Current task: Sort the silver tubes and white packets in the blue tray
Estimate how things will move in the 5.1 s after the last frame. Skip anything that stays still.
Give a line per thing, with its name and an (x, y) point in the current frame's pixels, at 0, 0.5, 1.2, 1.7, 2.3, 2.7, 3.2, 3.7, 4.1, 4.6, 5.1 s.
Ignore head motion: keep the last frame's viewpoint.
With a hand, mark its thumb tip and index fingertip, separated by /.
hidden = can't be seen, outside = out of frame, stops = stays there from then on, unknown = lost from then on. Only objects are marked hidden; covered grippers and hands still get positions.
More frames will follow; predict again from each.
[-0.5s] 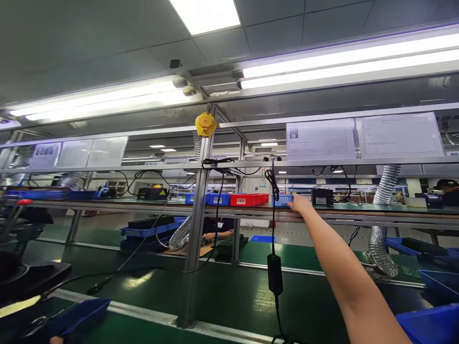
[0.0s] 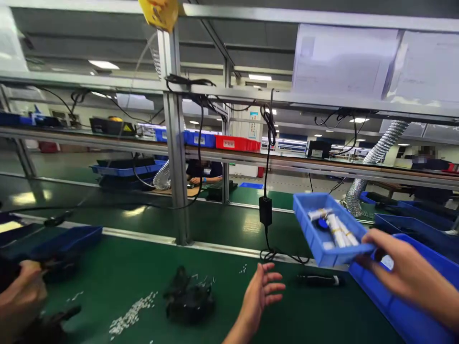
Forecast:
small blue tray: (330, 229) (277, 292) (281, 302) (288, 311) (281, 301) (282, 302) (283, 302) (283, 293) (284, 297) (286, 306) (285, 304)
slim silver tube bundle: (320, 214) (320, 214) (271, 265) hidden hidden hidden hidden hidden (266, 292) stops
long white label strip: hidden hidden (273, 279) (280, 301) (291, 277) (292, 276) (283, 271) (283, 271) (283, 271) (281, 268) (274, 264)
left hand: (261, 264)/(276, 267) (260, 258)/(259, 255) (269, 262)/(268, 258) (276, 270)/(274, 262) (269, 260)/(267, 259) (270, 261)/(267, 259) (266, 260)/(270, 263) (257, 262)/(258, 262) (262, 261)/(263, 264) (268, 262)/(268, 266) (268, 262)/(267, 264)
right hand: (351, 256)/(355, 253) (304, 287)/(294, 281) (285, 286)/(279, 286) (285, 296)/(281, 299) (294, 282)/(296, 289) (296, 281)/(297, 289) (288, 272)/(279, 260) (298, 267)/(295, 268) (292, 275)/(288, 274) (288, 278)/(290, 282) (284, 271)/(287, 280)

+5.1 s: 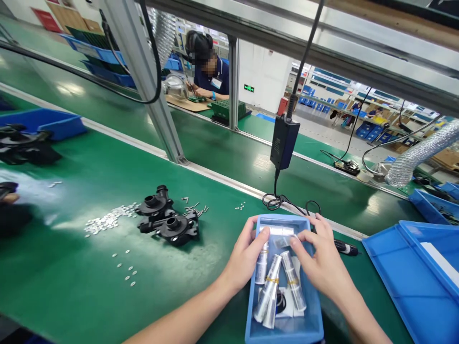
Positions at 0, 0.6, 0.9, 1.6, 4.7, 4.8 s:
small blue tray: (284, 279) (279, 273) (283, 276) (284, 268) (279, 253) (278, 256)
left hand: (272, 227)/(270, 224) (266, 225)/(267, 223) (263, 223)/(266, 223) (259, 232)/(256, 224) (249, 225)/(247, 218) (248, 225)/(249, 219)
right hand: (293, 241)/(294, 251) (294, 238)/(291, 246) (294, 249)/(293, 227) (296, 254)/(302, 257) unknown

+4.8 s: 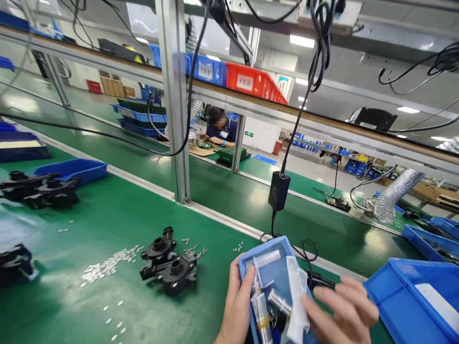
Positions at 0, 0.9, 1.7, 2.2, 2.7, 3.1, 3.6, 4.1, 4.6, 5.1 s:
small blue tray: (276, 294) (287, 315) (279, 319) (278, 308) (275, 307) (280, 312) (277, 314) (280, 315) (281, 313) (289, 310)
slim silver tube bundle: (261, 306) (261, 306) (261, 306) (261, 306) (261, 306) (261, 306) (261, 306) (268, 292) (260, 330) (260, 330)
thick silver tube bundle: (262, 319) (262, 319) (275, 310) (274, 283) (274, 283) (274, 283) (275, 290) (277, 295) (278, 299) (279, 317)
keys with blue fob: (279, 310) (279, 310) (270, 317) (271, 312) stops
long white label strip: hidden (287, 293) hidden hidden hidden hidden hidden hidden (295, 324) (295, 324)
white label strip: (267, 259) (267, 259) (267, 259) (267, 259) (267, 259) (267, 259) (267, 259) (267, 259) (267, 259) (285, 277)
white label sheet packet: (283, 337) (283, 337) (283, 337) (283, 337) (287, 309) (290, 291) (293, 332) (293, 332) (293, 332) hidden
left hand: (251, 263)/(250, 258) (269, 264)/(269, 267) (272, 266)/(272, 273) (268, 263)/(269, 270) (267, 260)/(267, 267) (265, 260)/(267, 266) (268, 263)/(272, 269) (268, 261)/(270, 266) (267, 261)/(269, 266) (271, 263)/(271, 269)

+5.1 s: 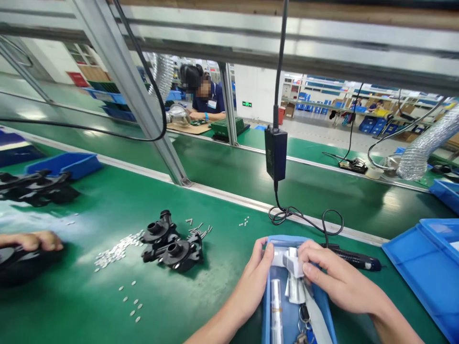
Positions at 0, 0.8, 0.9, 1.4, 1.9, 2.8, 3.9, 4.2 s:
small blue tray: (297, 296) (287, 299) stops
white label strip: (290, 261) (296, 276) (296, 276) (295, 277) (263, 239) (278, 253) (274, 270) (273, 273)
short white label strip: hidden hidden hidden hidden (279, 265) (291, 231) (294, 259) (293, 260)
left hand: (273, 240)/(277, 243) (280, 281)/(274, 287) (277, 280)/(274, 286) (271, 272)/(274, 274) (251, 233)/(255, 245) (279, 255)/(282, 246) (287, 274)/(281, 272) (284, 269)/(279, 273)
right hand: (305, 263)/(307, 278) (313, 270)/(312, 286) (312, 269)/(312, 286) (311, 268)/(312, 285) (306, 264)/(300, 263) (299, 247)/(297, 253) (295, 253)/(300, 266) (295, 252)/(299, 266)

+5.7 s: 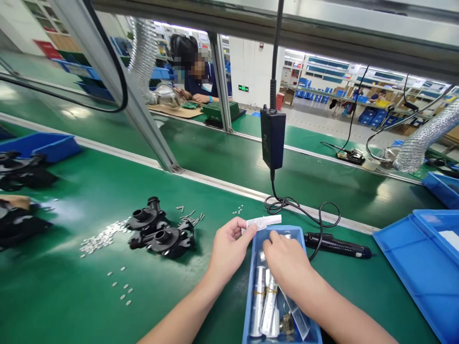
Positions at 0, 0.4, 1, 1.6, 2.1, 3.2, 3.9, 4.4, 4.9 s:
thick silver tube bundle: (270, 304) (270, 304) (270, 304) (270, 304) (270, 304) (270, 304) (282, 327) (286, 328) (288, 324)
long white label strip: (296, 311) (296, 311) (296, 311) (296, 311) (296, 311) (296, 311) (324, 323) (329, 319) (310, 278)
short white label strip: hidden hidden hidden (262, 225) (270, 239) (264, 246) (258, 245) (260, 244) (262, 244)
right hand: (277, 252)/(269, 252) (281, 255)/(272, 254) (275, 211)/(271, 231) (272, 215)/(266, 228) (266, 226)/(263, 234) (296, 280)/(285, 276) (318, 315)/(310, 312) (316, 308)/(310, 308) (303, 268)/(308, 270)

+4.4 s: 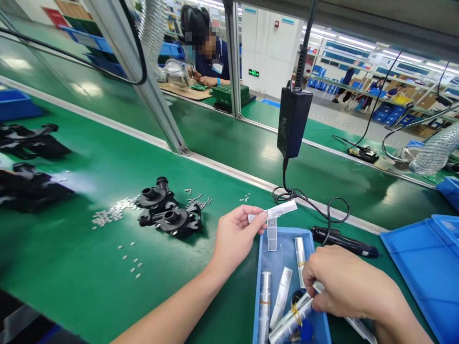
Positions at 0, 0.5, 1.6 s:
long white label strip: (357, 326) (337, 280) (308, 268)
short white label strip: (272, 234) (273, 234) (291, 235)
right hand: (325, 304)/(319, 303) (314, 263)/(320, 266) (287, 231)/(292, 238)

